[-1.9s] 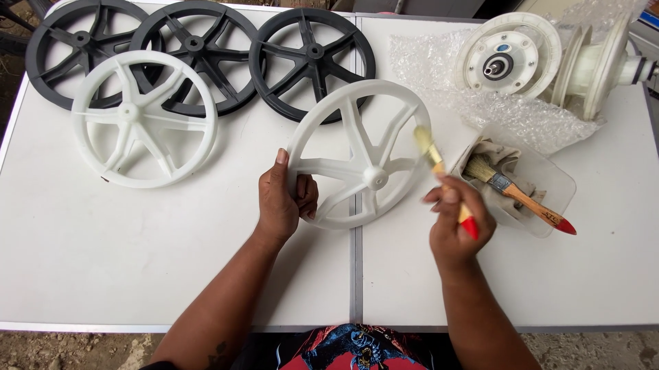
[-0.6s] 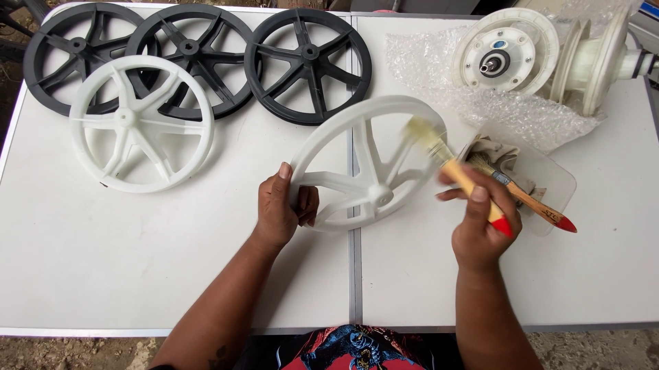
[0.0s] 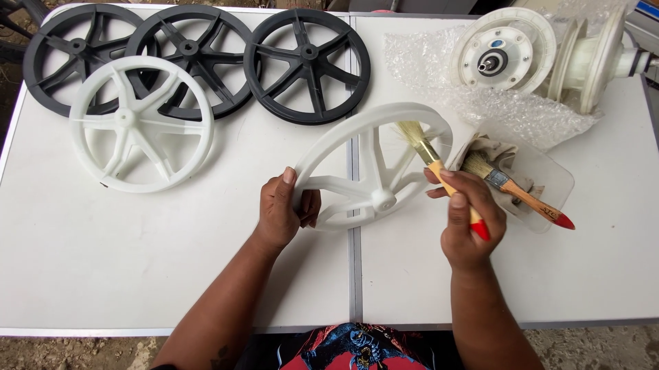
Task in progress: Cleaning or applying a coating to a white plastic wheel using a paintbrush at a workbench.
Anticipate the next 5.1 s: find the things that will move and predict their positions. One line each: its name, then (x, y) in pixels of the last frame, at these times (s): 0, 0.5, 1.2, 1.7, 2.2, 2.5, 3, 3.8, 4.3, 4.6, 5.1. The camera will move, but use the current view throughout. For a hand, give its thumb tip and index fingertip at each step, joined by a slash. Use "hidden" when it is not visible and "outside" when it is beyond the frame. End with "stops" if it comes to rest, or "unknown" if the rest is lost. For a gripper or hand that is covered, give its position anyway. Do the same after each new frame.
white plastic spoked wheel: (372, 166) (374, 169) (376, 171) (367, 166) (370, 166) (366, 165) (369, 166) (357, 157) (356, 155) stops
red-tipped paintbrush with gold ferrule: (445, 180) (459, 199) (452, 190) (441, 218) (411, 244) (395, 230) (355, 245) (395, 237) (371, 241) (385, 232) (421, 221)
left hand: (288, 171)/(302, 210) (290, 171)/(304, 211) (291, 173)/(306, 213) (281, 168)/(302, 208) (283, 171)/(304, 211) (284, 171)/(306, 212) (283, 172)/(303, 205) (275, 162)/(298, 200) (274, 158)/(298, 198) (271, 155)/(295, 196) (270, 152)/(294, 193)
right hand: (461, 198)/(440, 179) (484, 227)/(450, 202) (485, 221)/(448, 192) (467, 244)/(441, 211) (405, 270)/(399, 237) (384, 238)/(389, 228) (347, 276)/(354, 241) (386, 244)/(380, 226) (365, 242)/(362, 233) (370, 242)/(367, 236) (418, 213)/(411, 220)

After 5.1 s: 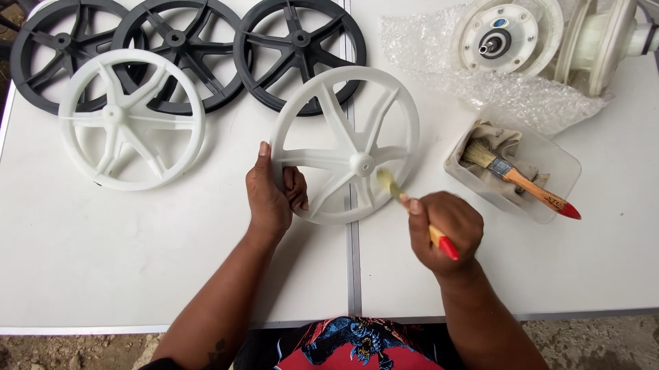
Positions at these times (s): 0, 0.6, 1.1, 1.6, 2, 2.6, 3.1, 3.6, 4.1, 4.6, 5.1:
red-tipped paintbrush with gold ferrule: (417, 214) (402, 210) (438, 215) (414, 208) (430, 212) (418, 216) (411, 207) (433, 211) (399, 205) (434, 216) (416, 218)
right hand: (414, 206)/(407, 213) (400, 199)/(404, 216) (441, 205)/(419, 206) (421, 190)/(402, 204) (437, 197)/(416, 203) (422, 203)/(406, 206) (415, 192)/(403, 206) (438, 198)/(415, 201) (397, 194)/(396, 206) (431, 201)/(412, 204) (424, 204)/(406, 211)

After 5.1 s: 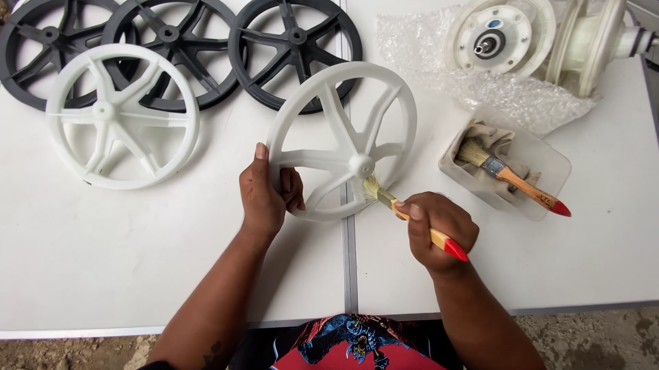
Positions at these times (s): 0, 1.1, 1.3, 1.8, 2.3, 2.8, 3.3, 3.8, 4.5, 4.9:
red-tipped paintbrush with gold ferrule: (415, 218) (414, 218) (415, 216) (421, 223) (424, 228) (424, 230) (426, 232) (422, 228) (408, 224) (419, 235)
right hand: (423, 204)/(404, 211) (418, 205)/(403, 209) (421, 204)/(405, 210) (420, 208)/(407, 213) (424, 214)/(408, 216) (428, 216)/(405, 217) (431, 216)/(409, 212) (426, 215)/(403, 217) (415, 216)/(396, 218) (430, 226)/(404, 224)

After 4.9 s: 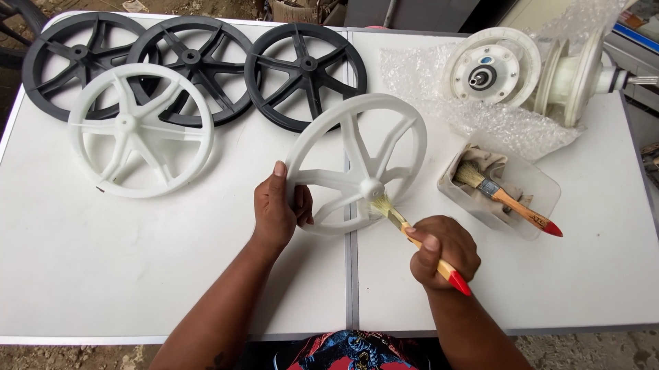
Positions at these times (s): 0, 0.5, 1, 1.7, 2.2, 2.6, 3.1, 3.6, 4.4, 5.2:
red-tipped paintbrush with gold ferrule: (421, 246) (415, 257) (417, 247) (416, 250) (419, 237) (418, 240) (442, 222) (443, 218) (432, 221) (425, 231)
right hand: (432, 237)/(407, 236) (422, 259)/(403, 248) (423, 252)/(406, 245) (422, 255)/(403, 243) (424, 244)/(408, 236) (433, 228)/(410, 231) (466, 218)/(431, 218) (462, 214)/(431, 217) (433, 220)/(420, 220) (431, 231)/(415, 230)

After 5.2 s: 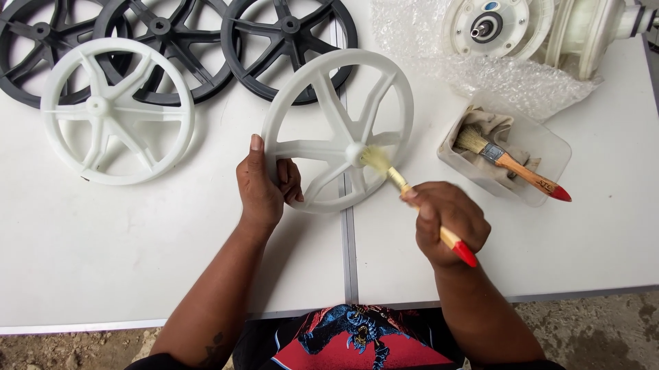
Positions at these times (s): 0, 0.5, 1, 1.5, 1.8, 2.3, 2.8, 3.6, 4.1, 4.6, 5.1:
red-tipped paintbrush with gold ferrule: (419, 207) (419, 208) (419, 207) (414, 205) (414, 207) (424, 198) (426, 192) (422, 192) (452, 222) (426, 212) (422, 217)
left hand: (251, 142)/(282, 183) (250, 141)/(279, 182) (252, 142)/(282, 183) (252, 145)/(282, 185) (253, 146)/(283, 186) (255, 147)/(285, 187) (257, 150)/(288, 191) stops
right hand: (425, 207)/(410, 206) (432, 203)/(412, 202) (427, 209)/(409, 202) (423, 203)/(405, 199) (422, 204)/(403, 202) (436, 194)/(411, 194) (440, 184)/(416, 184) (433, 179)/(411, 185) (479, 217)/(444, 216) (434, 207)/(416, 205) (420, 210)/(408, 209)

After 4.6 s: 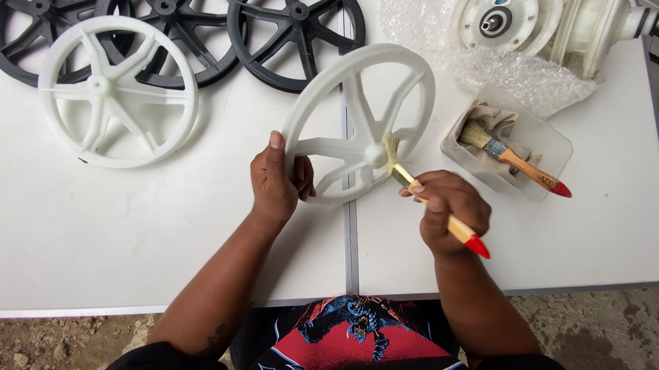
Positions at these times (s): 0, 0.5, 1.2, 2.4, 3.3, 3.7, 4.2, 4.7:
red-tipped paintbrush with gold ferrule: (433, 201) (430, 206) (445, 190) (430, 200) (434, 196) (423, 203) (437, 192) (449, 186)
right hand: (443, 197)/(423, 195) (429, 199)/(416, 198) (449, 186)/(435, 184) (429, 191)/(421, 190) (429, 189)/(424, 191) (418, 193)/(415, 195) (433, 185)/(426, 183) (440, 178)/(430, 180)

